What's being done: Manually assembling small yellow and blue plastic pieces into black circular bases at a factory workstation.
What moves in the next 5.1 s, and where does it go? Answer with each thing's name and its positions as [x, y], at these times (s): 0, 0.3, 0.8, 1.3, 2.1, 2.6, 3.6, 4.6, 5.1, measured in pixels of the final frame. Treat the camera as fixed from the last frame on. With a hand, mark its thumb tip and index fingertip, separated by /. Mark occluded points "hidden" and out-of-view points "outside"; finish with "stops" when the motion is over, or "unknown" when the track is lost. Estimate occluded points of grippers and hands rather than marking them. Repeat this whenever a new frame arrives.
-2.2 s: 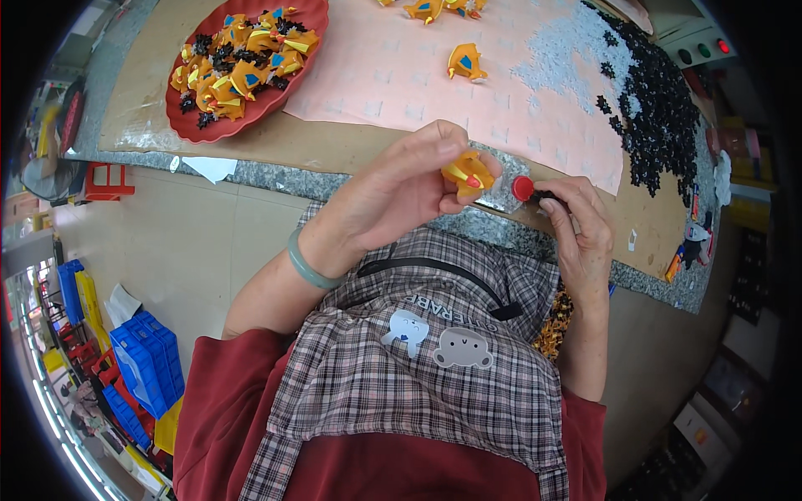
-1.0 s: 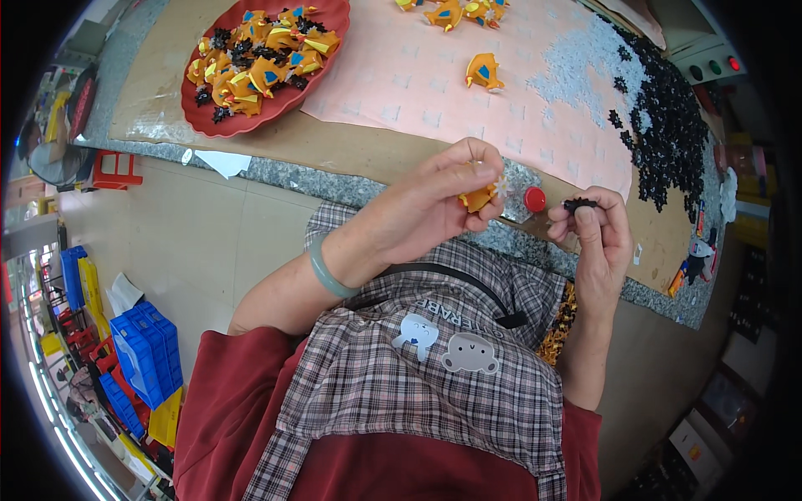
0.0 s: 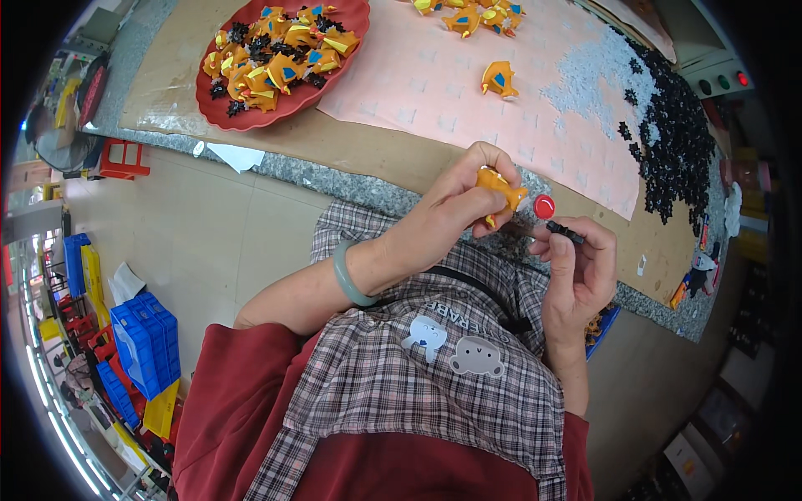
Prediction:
orange toy dragon: [499, 193] [502, 193] [494, 193] [506, 206] [476, 216] [478, 214] [483, 193] hidden hidden
black spiky round base: [565, 233] [573, 226] [576, 222] [563, 230] [510, 242] [506, 243] [501, 241] hidden hidden
left hand: [499, 189]/[511, 182] [514, 205]/[520, 180] [512, 210]/[531, 186] [507, 194]/[534, 181] [515, 191]/[507, 219] [524, 193]/[505, 222] [508, 192]/[495, 201] [269, 124]/[234, 111] [273, 126]/[232, 107]
right hand: [550, 236]/[561, 220] [568, 229]/[570, 212] [574, 225]/[568, 211] [565, 231]/[559, 217] [498, 251]/[510, 233] [494, 249]/[505, 231] [500, 245]/[497, 223] [551, 113]/[546, 106] [499, 83]/[488, 78]

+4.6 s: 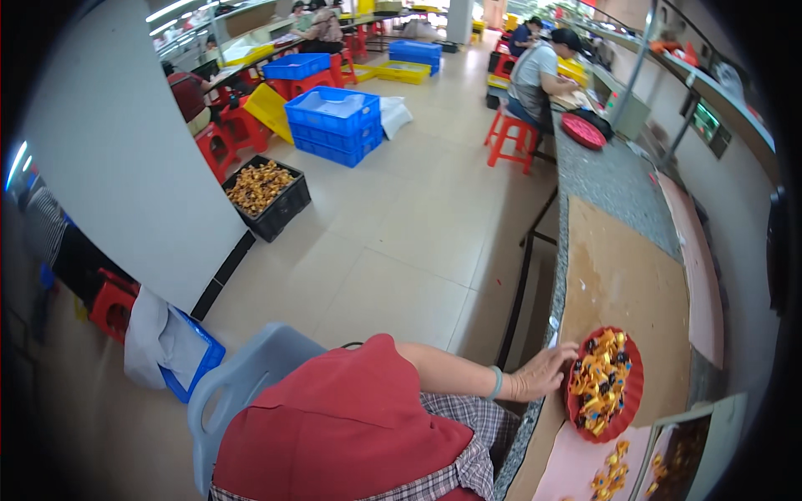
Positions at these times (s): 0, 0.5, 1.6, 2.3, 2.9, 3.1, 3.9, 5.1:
orange toy dragon: outside outside outside outside [568, 493] [570, 498] outside outside
left hand: [558, 375]/[574, 356] [556, 379]/[578, 356] [561, 475]/[581, 482] [560, 497]/[573, 495] [558, 490]/[581, 482] [565, 495]/[581, 489] outside outside
right hand: outside outside/[570, 500] outside outside outside outside outside outside

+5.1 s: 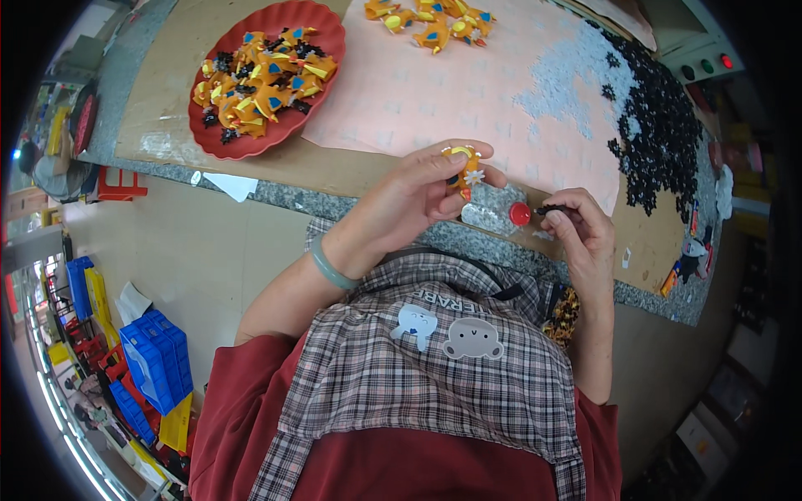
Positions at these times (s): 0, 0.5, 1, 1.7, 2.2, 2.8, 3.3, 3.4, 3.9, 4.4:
orange toy dragon: [464, 169] [468, 187] [465, 190] [475, 208] [465, 209] [467, 202] [462, 195] [463, 193] hidden hidden
black spiky round base: [554, 209] [534, 218] [534, 219] [542, 221] [500, 236] [487, 238] [481, 230] [482, 228] hidden hidden
left hand: [461, 157]/[489, 152] [471, 174]/[483, 175] [468, 171]/[496, 178] [484, 180]/[509, 183] [494, 180]/[489, 213] [497, 188]/[485, 199] [493, 184]/[481, 191] [488, 185]/[480, 191] [294, 77]/[281, 55] [397, 47]/[404, 7]
right hand: [553, 213]/[550, 201] [542, 222]/[533, 207] [543, 223]/[535, 211] [535, 226]/[533, 212] [494, 241]/[499, 225] [487, 247]/[493, 227] [486, 240]/[488, 218] [490, 237]/[488, 213] [559, 211]/[559, 187] [591, 217]/[590, 208]

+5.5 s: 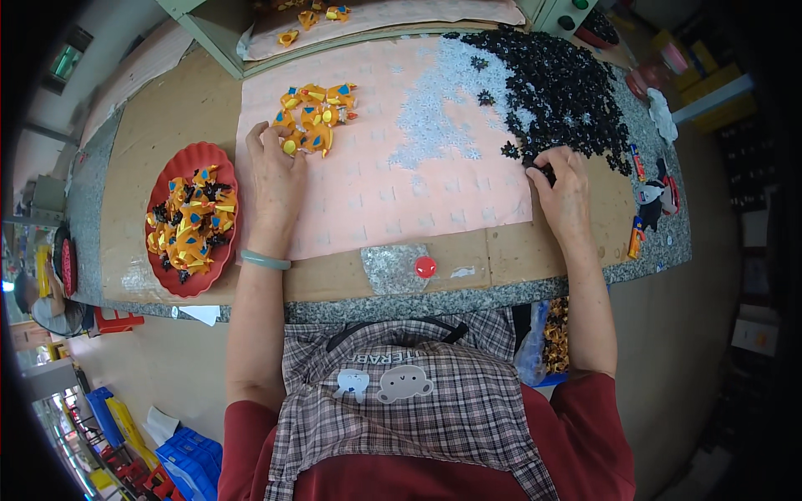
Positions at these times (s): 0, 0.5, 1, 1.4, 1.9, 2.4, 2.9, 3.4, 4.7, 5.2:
orange toy dragon: [291, 144] [295, 167] [392, 274] [389, 285] [375, 267] [362, 276] [359, 268] [365, 266] [364, 279] [365, 272]
black spiky round base: [543, 172] [526, 191] [453, 252] [428, 269] [452, 256] [438, 267] [451, 263] [455, 257] [397, 296] [394, 298]
left hand: [299, 149]/[285, 131] [303, 182]/[287, 162] [409, 284]/[419, 259] [414, 285]/[407, 280] [375, 272]/[388, 254] [367, 267]/[380, 253] [359, 261]/[387, 240] [372, 271]/[385, 243] [376, 254]/[388, 270] [378, 255]/[382, 266]
right hand: [538, 170]/[542, 160] [526, 192]/[526, 179] [462, 254]/[456, 240] [431, 274]/[424, 259] [453, 260]/[445, 250] [449, 268]/[438, 260] [456, 264]/[448, 254] [450, 258]/[447, 249] [397, 304]/[390, 288] [403, 303]/[392, 288]

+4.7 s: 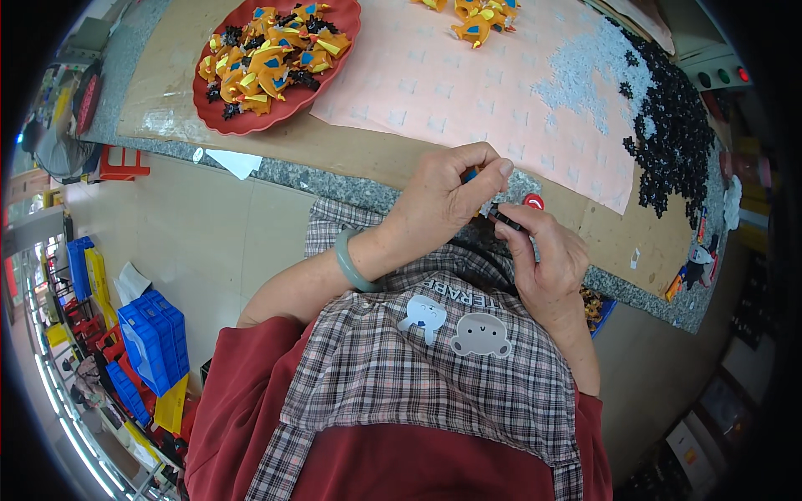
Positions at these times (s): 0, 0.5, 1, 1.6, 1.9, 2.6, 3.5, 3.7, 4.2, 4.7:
orange toy dragon: [475, 185] [477, 179] [479, 190] [459, 180] [315, 51] hidden hidden hidden hidden hidden
black spiky round base: [506, 219] [499, 220] [503, 227] [483, 215] hidden hidden hidden hidden hidden hidden
orange toy dragon: [472, 31] [472, 31] [472, 31] [472, 31] [472, 31] [475, 33] [475, 84] [493, 132] [511, 163] [509, 173]
black spiky round base: [629, 144] [629, 144] [629, 144] [629, 144] [629, 144] [630, 161] [621, 170] [613, 175] [622, 172] [606, 189]
left hand: [507, 165]/[502, 189] [506, 168]/[495, 181] [509, 178]/[496, 193] [493, 169]/[485, 186] [302, 47]/[305, 37] [465, 58]/[469, 30] [468, 80]/[480, 58] [486, 118]/[502, 98] [499, 143]/[526, 131] [504, 158]/[530, 147]
right hand: [498, 228]/[506, 208] [502, 229]/[506, 209] [501, 236]/[505, 218] [492, 227]/[498, 204] [606, 195]/[608, 187] [633, 170]/[631, 153] [622, 179]/[626, 164] [625, 180]/[627, 166] [625, 178]/[627, 162] [610, 195]/[606, 183]

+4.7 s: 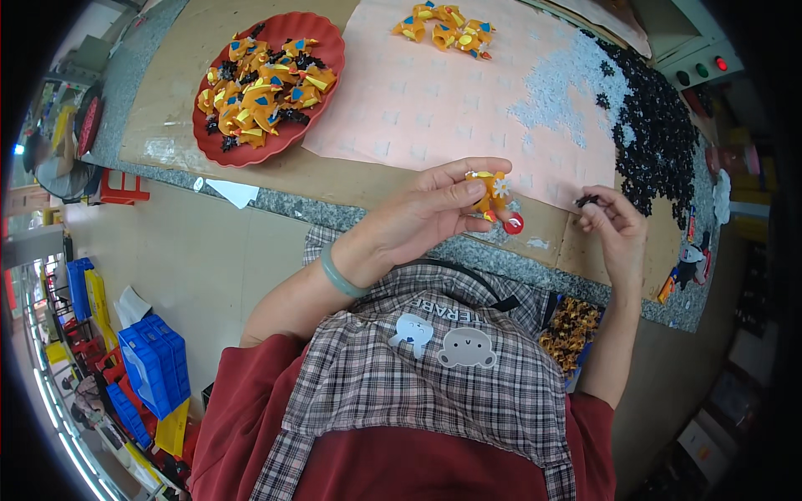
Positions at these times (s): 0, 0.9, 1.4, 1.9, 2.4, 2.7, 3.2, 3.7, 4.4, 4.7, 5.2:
orange toy dragon: [486, 194] [473, 197] [471, 201] [467, 220] [461, 211] [461, 201] [448, 196] hidden hidden hidden hidden
black spiky round base: [586, 200] [523, 225] [530, 229] [516, 228] [491, 236] [481, 238] hidden hidden hidden hidden hidden
black spiky round base: hidden hidden hidden hidden hidden hidden hidden [629, 207] [617, 226] [624, 229] [621, 236]
left hand: [480, 180]/[506, 168] [467, 180]/[490, 170] [471, 189]/[497, 178] [484, 183]/[486, 205] [491, 190]/[488, 208] [492, 197]/[483, 212] [478, 189]/[469, 200] [242, 75]/[239, 60] [409, 83]/[420, 59] [437, 73]/[444, 45] [466, 53]/[480, 33]
right hand: [591, 205]/[586, 194] [534, 232]/[522, 210] [538, 233]/[532, 216] [510, 230]/[506, 220] [483, 242]/[488, 225] [484, 247]/[485, 225] [474, 240]/[476, 216] [630, 214]/[635, 205] [634, 231]/[635, 217] [629, 233]/[632, 222] [621, 236]/[629, 229]

